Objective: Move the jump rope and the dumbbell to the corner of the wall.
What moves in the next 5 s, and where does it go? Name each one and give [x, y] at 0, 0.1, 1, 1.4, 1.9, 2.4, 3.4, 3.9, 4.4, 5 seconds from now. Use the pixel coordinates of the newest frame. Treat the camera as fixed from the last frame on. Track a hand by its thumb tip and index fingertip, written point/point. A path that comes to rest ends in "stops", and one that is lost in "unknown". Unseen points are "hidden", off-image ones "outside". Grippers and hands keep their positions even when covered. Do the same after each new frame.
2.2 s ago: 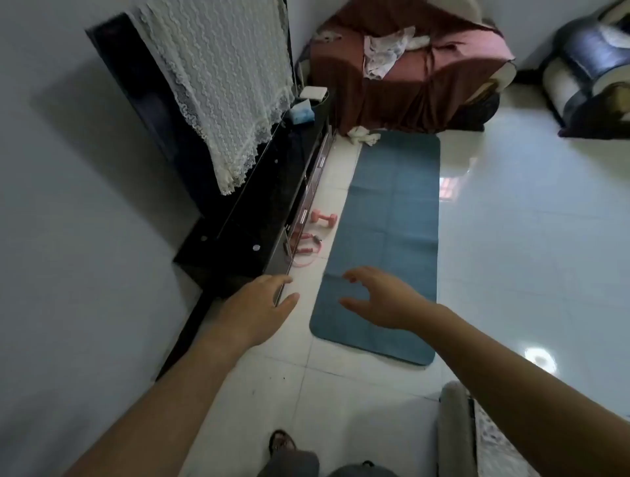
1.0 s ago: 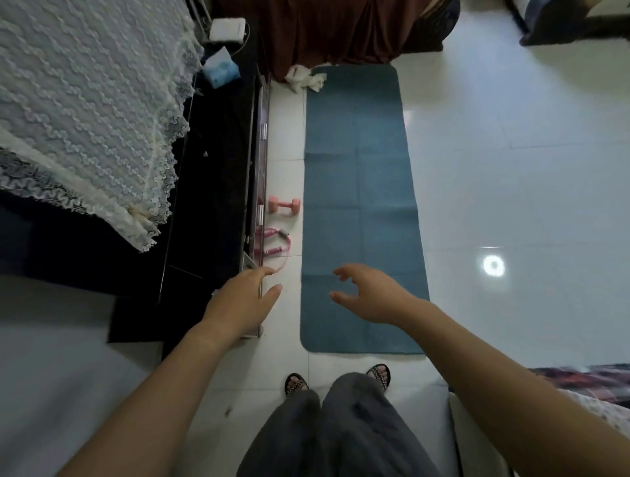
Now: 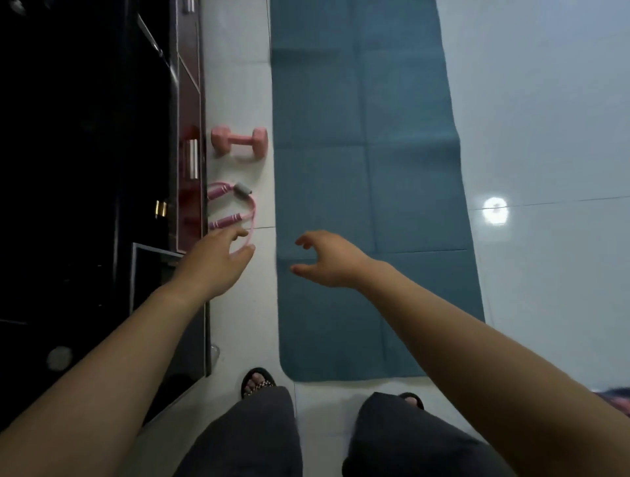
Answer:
pink jump rope: [236, 204] [236, 204] [236, 204] [239, 205] [257, 244] [274, 282] [199, 446] outside outside outside
left hand: [253, 243]/[248, 229] [257, 246]/[251, 232] [261, 223]/[251, 205] [260, 217]/[256, 213] [254, 259]/[252, 258] [268, 302]/[266, 288] [190, 452]/[187, 435] outside outside [226, 426]/[226, 405]
right hand: [289, 265]/[296, 240] [289, 262]/[294, 240] [287, 242]/[296, 221] [289, 242]/[297, 223] [289, 245]/[295, 224] [309, 277]/[309, 254] [222, 430]/[210, 405] outside/[158, 464] outside/[145, 470] [257, 399]/[251, 376]

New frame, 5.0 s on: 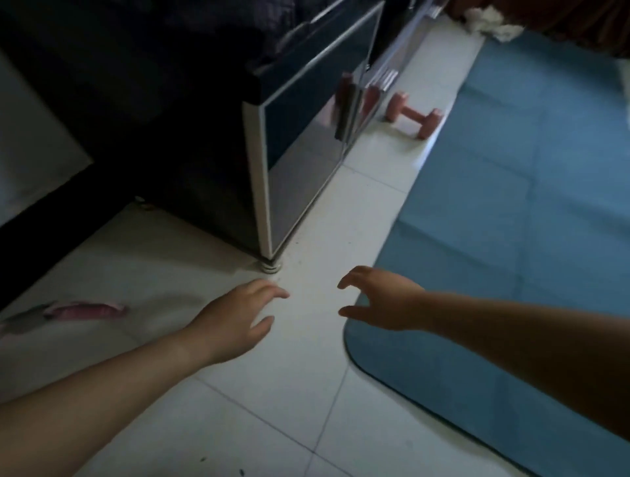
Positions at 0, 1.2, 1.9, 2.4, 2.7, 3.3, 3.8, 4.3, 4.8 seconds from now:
pink dumbbell: [413, 115] [413, 115] [413, 115] [413, 115] [409, 119] [415, 124] [408, 136] [389, 169] [387, 175]
left hand: [277, 313]/[291, 290] [417, 226]/[417, 214] [406, 162]/[407, 153] [417, 117]/[417, 100] [411, 115]/[409, 96] [409, 110]/[406, 94] [398, 129]/[393, 116] [376, 162]/[370, 145] [373, 174]/[371, 150]
right hand: [336, 308]/[337, 283] [456, 244]/[471, 231] [430, 188]/[448, 179] [427, 193]/[442, 189] [427, 193]/[442, 189] [427, 194]/[443, 188] [430, 189]/[447, 181] [411, 177]/[430, 154] [401, 188]/[409, 167]

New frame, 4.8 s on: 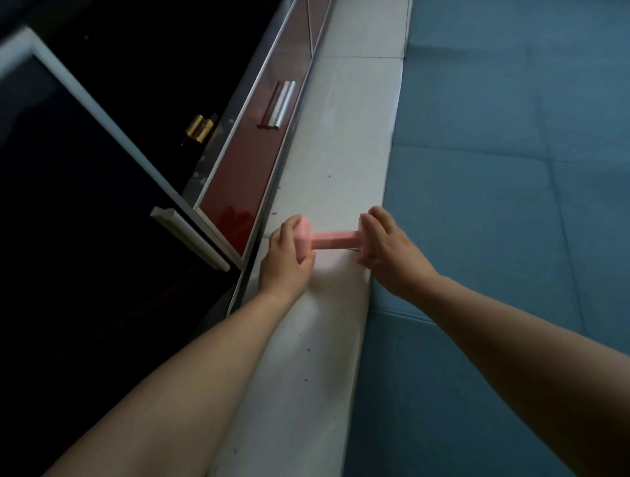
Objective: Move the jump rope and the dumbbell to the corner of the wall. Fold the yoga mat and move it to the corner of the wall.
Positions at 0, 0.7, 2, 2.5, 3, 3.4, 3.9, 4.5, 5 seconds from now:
pink dumbbell: [335, 240] [339, 423] outside outside outside outside outside outside outside
left hand: [312, 250]/[297, 214] [306, 437]/[278, 387] outside outside outside outside outside outside outside
right hand: [360, 256]/[362, 220] [375, 426]/[365, 379] outside outside outside outside outside outside outside

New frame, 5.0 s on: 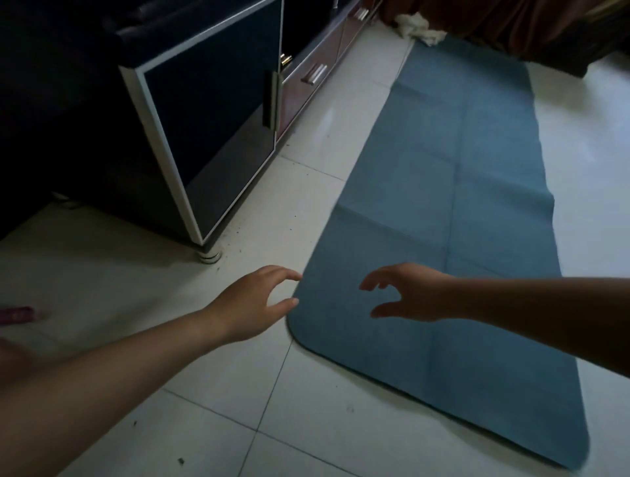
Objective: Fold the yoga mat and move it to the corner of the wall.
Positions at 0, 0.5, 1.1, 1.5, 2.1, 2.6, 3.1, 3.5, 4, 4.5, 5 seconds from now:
blue and green yoga mat: [457, 192] [457, 192] [457, 192] [457, 192] [457, 192] [457, 192] [457, 192] [457, 192] [457, 188] [459, 187] [472, 189]
left hand: [299, 295]/[304, 272] [366, 258]/[361, 242] [400, 276]/[402, 264] [386, 280]/[386, 268] [349, 261]/[347, 244] [371, 298]/[376, 267] [346, 257]/[335, 234] [347, 250]/[330, 225] [379, 218]/[373, 203] [373, 176]/[387, 197] [401, 191]/[406, 203]
right hand: [368, 311]/[358, 284] [415, 278]/[413, 246] [459, 294]/[461, 272] [427, 321]/[434, 298] [406, 305]/[414, 281] [412, 371]/[416, 327] [413, 319]/[430, 290] [416, 321]/[431, 288] [438, 254]/[453, 233] [393, 193]/[397, 214] [437, 224]/[435, 229]

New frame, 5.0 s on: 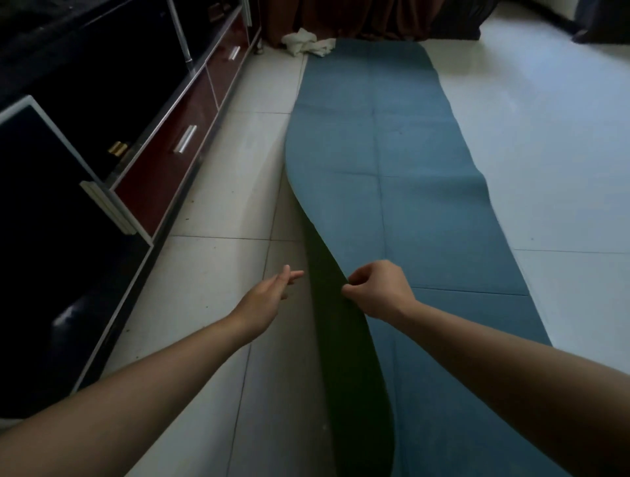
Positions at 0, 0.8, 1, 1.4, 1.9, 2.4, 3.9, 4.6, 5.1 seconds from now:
blue and green yoga mat: [394, 202] [417, 207] [419, 208] [423, 198] [435, 195] [435, 208] [439, 219] [443, 222] [448, 217]
left hand: [288, 265]/[306, 268] [444, 311]/[422, 273] [441, 297]/[411, 261] [439, 297]/[412, 261] [454, 323]/[429, 281] [454, 339]/[429, 294] [453, 416]/[455, 371] [422, 438]/[431, 389] [437, 439]/[436, 392]
right hand: [345, 286]/[347, 290] [503, 292]/[497, 285] [507, 293]/[501, 288] [535, 310]/[534, 309] [562, 343]/[560, 339] [569, 354]/[569, 349] [486, 415]/[484, 373] outside/[455, 415] outside

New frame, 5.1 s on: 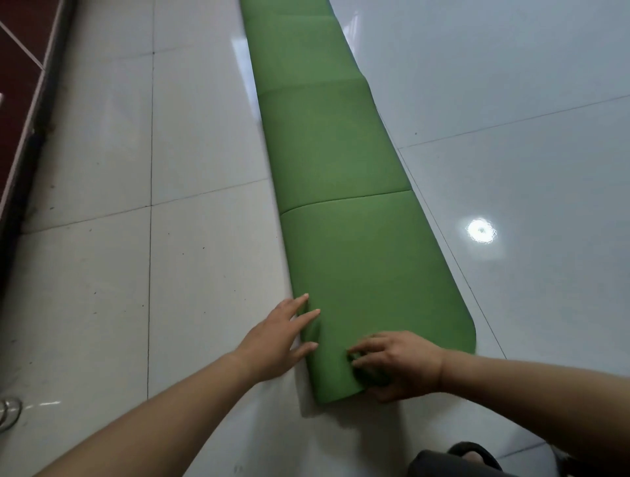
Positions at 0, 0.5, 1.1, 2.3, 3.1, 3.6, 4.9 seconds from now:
blue and green yoga mat: [327, 133] [310, 75] [353, 82] [287, 65] [335, 73] [328, 75] [320, 83]
left hand: [320, 342]/[321, 303] [349, 268]/[352, 212] [335, 182]/[332, 173] [291, 133]/[283, 130] [306, 180]/[297, 147] [318, 185]/[325, 158] [291, 182]/[279, 163]
right hand: [376, 397]/[355, 367] [386, 199]/[383, 199] [412, 175]/[407, 164] [340, 159]/[354, 103] [339, 161]/[337, 134] [346, 157]/[350, 127] [347, 197]/[341, 164]

